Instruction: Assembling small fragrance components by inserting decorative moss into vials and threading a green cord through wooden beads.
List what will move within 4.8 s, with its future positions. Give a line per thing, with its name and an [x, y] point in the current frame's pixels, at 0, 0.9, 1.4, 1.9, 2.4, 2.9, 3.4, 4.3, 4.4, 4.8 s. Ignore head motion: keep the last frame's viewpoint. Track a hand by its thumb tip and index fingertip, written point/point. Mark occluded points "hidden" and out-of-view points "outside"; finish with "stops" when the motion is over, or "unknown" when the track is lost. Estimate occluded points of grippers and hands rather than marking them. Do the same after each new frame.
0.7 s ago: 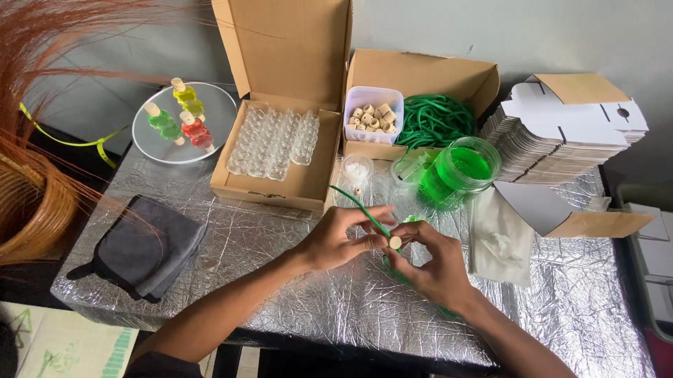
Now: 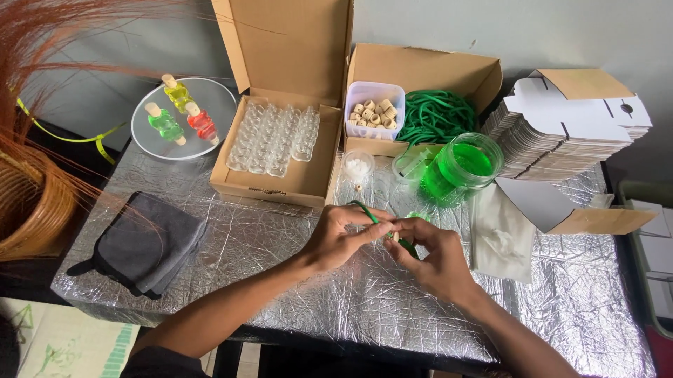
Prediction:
green cord: [404, 243] [368, 243] [365, 241] [341, 220] [390, 190] [417, 215] [374, 240] [385, 263] [387, 267] [391, 272]
wooden cap bead: [394, 237] [377, 257] [373, 260] [356, 231] [359, 184] [395, 215] hidden hidden hidden hidden
left hand: [386, 228]/[393, 229] [380, 228]/[382, 217] [363, 205]/[353, 208] [320, 157]/[309, 143] [290, 137]/[293, 123] [352, 183]/[361, 184] [385, 212]/[396, 206] [389, 232]/[396, 223] [393, 238]/[400, 225] [403, 257]/[397, 223]
right hand: [385, 247]/[386, 230] [382, 271]/[374, 253] [372, 271]/[370, 266] [387, 259]/[375, 237] [507, 228]/[473, 205] [466, 209]/[452, 212] [402, 240]/[402, 261] [408, 234]/[405, 213] [405, 237]/[400, 215] [401, 249]/[394, 243]

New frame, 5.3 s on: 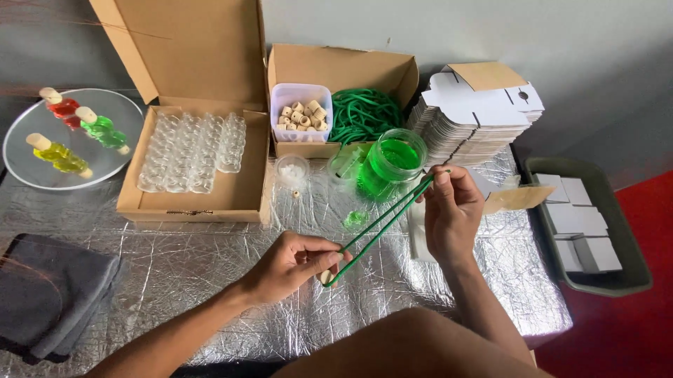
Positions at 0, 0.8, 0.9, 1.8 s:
green cord: [381, 228] [361, 251] [355, 267] [349, 285]
wooden cap bead: [326, 278] [312, 234] [311, 234] hidden
left hand: [335, 262]/[347, 267] [309, 224]/[316, 216] [309, 224]/[311, 209] [337, 257]/[332, 217]
right hand: [443, 173]/[435, 170] [425, 195]/[419, 197] [389, 220]/[379, 212] [344, 244]/[335, 240]

